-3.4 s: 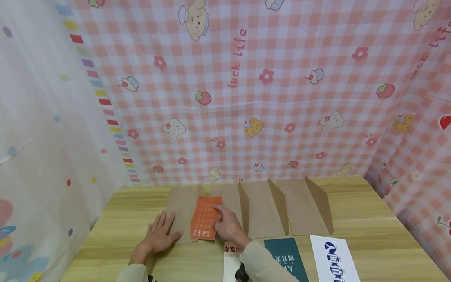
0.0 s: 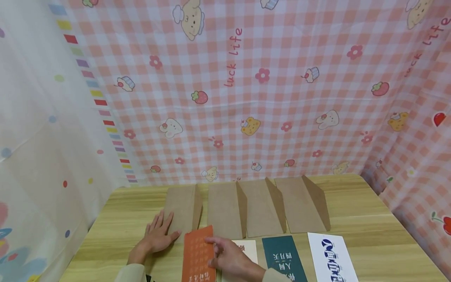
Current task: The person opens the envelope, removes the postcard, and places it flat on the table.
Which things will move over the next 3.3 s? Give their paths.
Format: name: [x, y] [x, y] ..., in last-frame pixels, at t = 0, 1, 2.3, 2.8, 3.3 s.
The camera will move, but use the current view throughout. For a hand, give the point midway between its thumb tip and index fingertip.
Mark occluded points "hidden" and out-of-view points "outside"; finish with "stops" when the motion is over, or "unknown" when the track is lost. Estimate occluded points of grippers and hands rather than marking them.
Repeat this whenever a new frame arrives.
orange postcard: [199, 257] [192, 265] [191, 265] [191, 264] hidden
right hand: [205, 248] [200, 263] stops

